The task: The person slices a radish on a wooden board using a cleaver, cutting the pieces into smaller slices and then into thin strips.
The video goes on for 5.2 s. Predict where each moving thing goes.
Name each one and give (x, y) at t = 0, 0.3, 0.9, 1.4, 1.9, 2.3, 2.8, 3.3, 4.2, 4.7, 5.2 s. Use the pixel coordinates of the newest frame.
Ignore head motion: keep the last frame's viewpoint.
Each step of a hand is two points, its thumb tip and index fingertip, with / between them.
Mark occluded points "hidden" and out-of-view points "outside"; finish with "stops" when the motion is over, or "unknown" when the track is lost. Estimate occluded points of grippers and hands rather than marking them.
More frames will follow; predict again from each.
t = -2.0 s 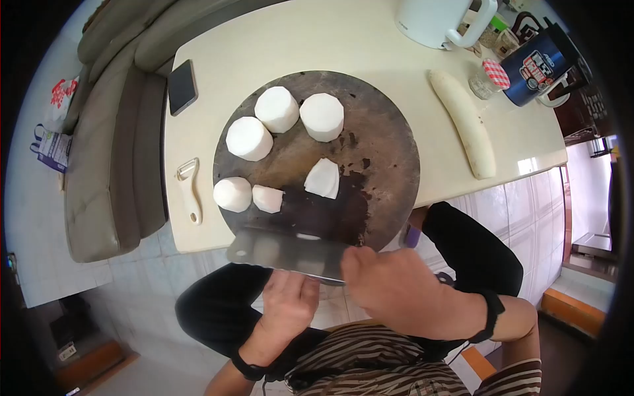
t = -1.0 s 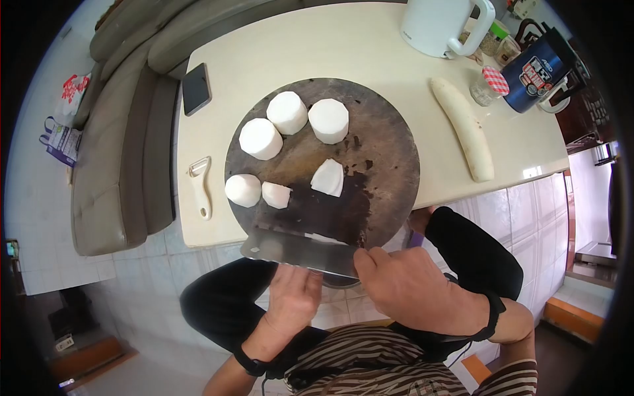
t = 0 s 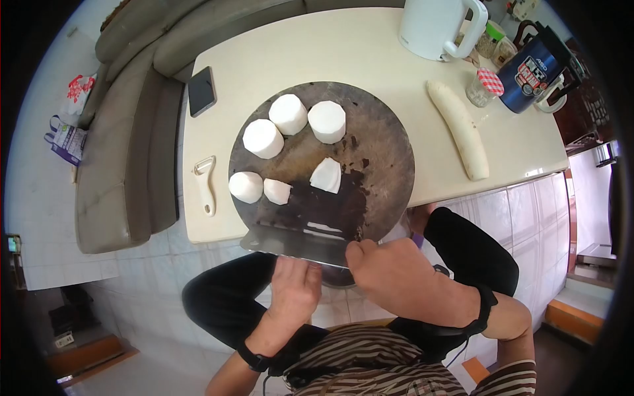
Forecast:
steel cleaver with black handle: (299, 247) (284, 240) (284, 242) (293, 248) (290, 242) (281, 250) (293, 250) (299, 218) (355, 168) (353, 192) (399, 157)
thin white radish slice: (322, 233) (318, 229) (317, 231) (324, 232) (329, 231) (328, 230) (329, 234) (323, 236) hidden hidden (349, 277)
left hand: (311, 269)/(317, 256) (317, 265)/(317, 256) (315, 266)/(315, 254) (316, 271)/(316, 261) (315, 270)/(315, 256) (316, 274)/(315, 264) (311, 272)/(316, 255) (303, 264)/(309, 245) (334, 291)/(351, 275) (310, 223)/(329, 196) (342, 275)/(350, 253)
right hand: (370, 275)/(367, 263) (347, 269)/(345, 257) (353, 269)/(348, 259) (365, 272)/(362, 262) (359, 270)/(360, 259) (351, 271)/(348, 262) (366, 264)/(365, 257) (357, 247)/(361, 243) (390, 225)/(398, 247) (382, 241)/(389, 262) (410, 210)/(414, 227)

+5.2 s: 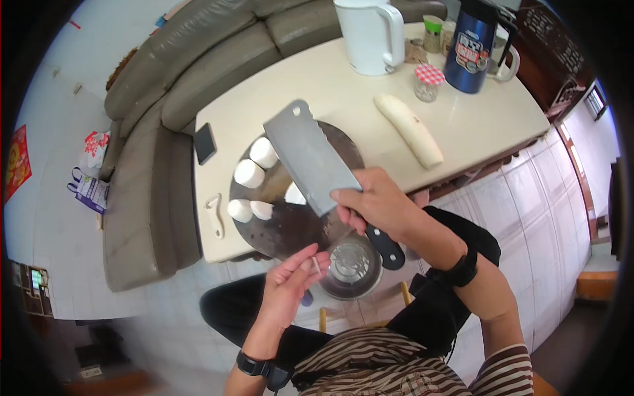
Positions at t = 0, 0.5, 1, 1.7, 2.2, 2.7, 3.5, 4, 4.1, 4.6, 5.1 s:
steel cleaver with black handle: (314, 161) (331, 146) (350, 139) (302, 207) (298, 241) (276, 244) (281, 247) (275, 244) (276, 249) stops
thin white radish slice: (294, 195) (294, 195) (302, 192) (301, 239) (302, 237) (301, 234) (307, 239) stops
left hand: (308, 261)/(316, 245) (315, 259)/(316, 243) (305, 202)/(298, 183) (302, 263)/(307, 247) (302, 267)/(303, 259) (305, 270)/(307, 254) (307, 276)/(308, 260) stops
right hand: (333, 196)/(342, 210) (347, 187)/(353, 201) (371, 184)/(374, 196) (350, 229)/(357, 227) (355, 249)/(345, 233) (329, 243)/(322, 232) (334, 251)/(327, 237) (324, 251)/(315, 237) (329, 253)/(322, 242) stops

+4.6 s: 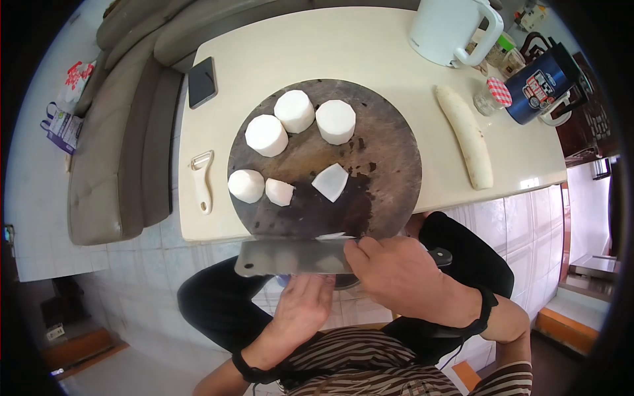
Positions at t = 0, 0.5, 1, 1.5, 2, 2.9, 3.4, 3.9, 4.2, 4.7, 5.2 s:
steel cleaver with black handle: (297, 256) (295, 255) (293, 261) (299, 265) (301, 267) (297, 271) (294, 265) (292, 268) (296, 274) (294, 262) (320, 202)
left hand: (329, 287)/(329, 274) (328, 286)/(330, 273) (329, 290)/(331, 277) (327, 295)/(329, 280) (326, 296)/(328, 282) (327, 295)/(326, 284) (325, 294)/(326, 282) (326, 295)/(327, 282) (324, 296)/(323, 283) (321, 292)/(326, 275) (316, 267)/(314, 240)
right hand: (367, 273)/(368, 261) (368, 272)/(365, 259) (366, 275)/(364, 263) (368, 278)/(365, 262) (372, 282)/(367, 267) (372, 285)/(368, 273) (368, 281)/(364, 270) (364, 283)/(362, 273) (368, 283)/(367, 274) (367, 279)/(363, 269) (375, 248)/(382, 245)

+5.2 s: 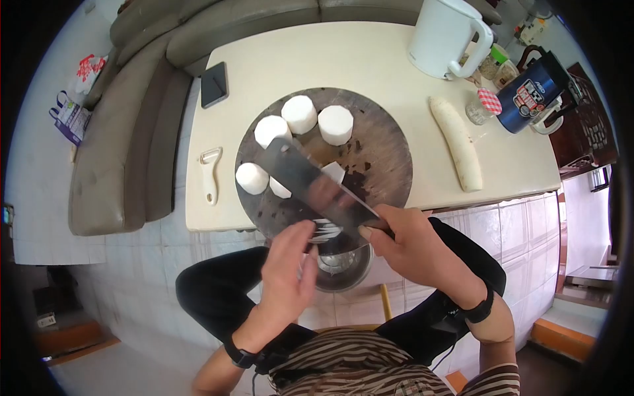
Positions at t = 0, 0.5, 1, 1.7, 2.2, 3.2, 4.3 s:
steel cleaver with black handle: (319, 190) (369, 156) (399, 147) (429, 145) (428, 151) (431, 159) (432, 151)
thin white radish slice: (326, 231) (340, 231) (347, 240) hidden hidden hidden hidden
left hand: (313, 253)/(312, 226) (306, 222)/(317, 206) (328, 259)/(341, 243) (335, 222)/(342, 203) (334, 261)/(339, 248) (334, 283)/(346, 274) (340, 194)/(340, 167)
right hand: (368, 232)/(374, 231) (383, 208)/(387, 227) (406, 193)/(402, 207) (429, 189)/(424, 200) (427, 197)/(427, 216) (434, 210)/(425, 221) (440, 203)/(435, 218)

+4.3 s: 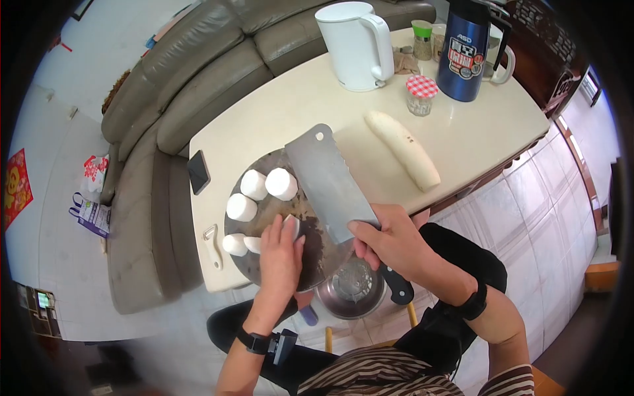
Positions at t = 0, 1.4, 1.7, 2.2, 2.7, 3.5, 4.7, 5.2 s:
steel cleaver with black handle: (331, 185) (286, 278) (286, 278) (273, 271) (266, 279) (270, 277) (269, 279) (264, 281)
thin white radish slice: (294, 227) (298, 268) (298, 270) (296, 264) (296, 270) stops
left hand: (297, 239)/(288, 219) (297, 305)/(298, 288) (299, 305)/(300, 290) (297, 300)/(297, 289) (298, 306)/(298, 296) (298, 302)/(298, 289) (301, 304)/(298, 295) (300, 307)/(298, 297)
right hand: (354, 227)/(357, 241) (344, 293)/(319, 269) (344, 294)/(319, 265) (325, 280)/(307, 264) (319, 286)/(309, 268) (323, 285)/(316, 270) (323, 290)/(317, 278) (315, 290)/(309, 278)

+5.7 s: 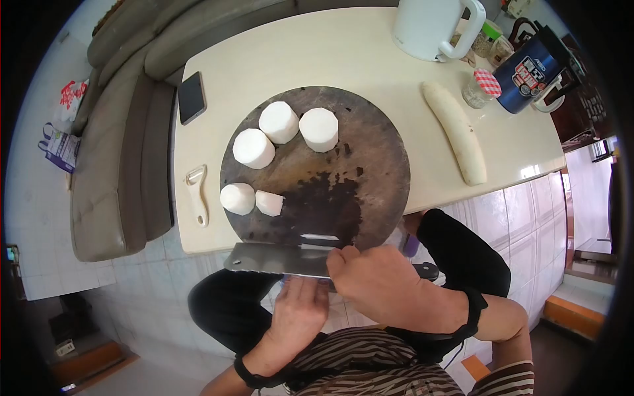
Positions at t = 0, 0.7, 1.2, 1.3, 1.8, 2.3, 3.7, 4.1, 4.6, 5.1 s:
steel cleaver with black handle: (283, 260) (279, 260) (285, 263) (281, 265) (287, 269) (289, 270) (280, 271) (289, 270) (290, 245) (298, 261)
left hand: (318, 298)/(317, 283) (319, 295)/(319, 282) (321, 288)/(319, 277) (322, 292)/(320, 280) (321, 292)/(321, 279) (320, 293)/(319, 282) (319, 290)/(318, 278) (309, 290)/(318, 274) (312, 288)/(323, 269) (306, 283)/(309, 266)
right hand: (351, 279)/(348, 266) (349, 281)/(344, 267) (357, 285)/(353, 271) (347, 283)/(345, 270) (354, 286)/(349, 270) (359, 287)/(357, 275) (347, 286)/(345, 277) (359, 283)/(359, 276) (356, 267)/(356, 257) (368, 278)/(369, 269)

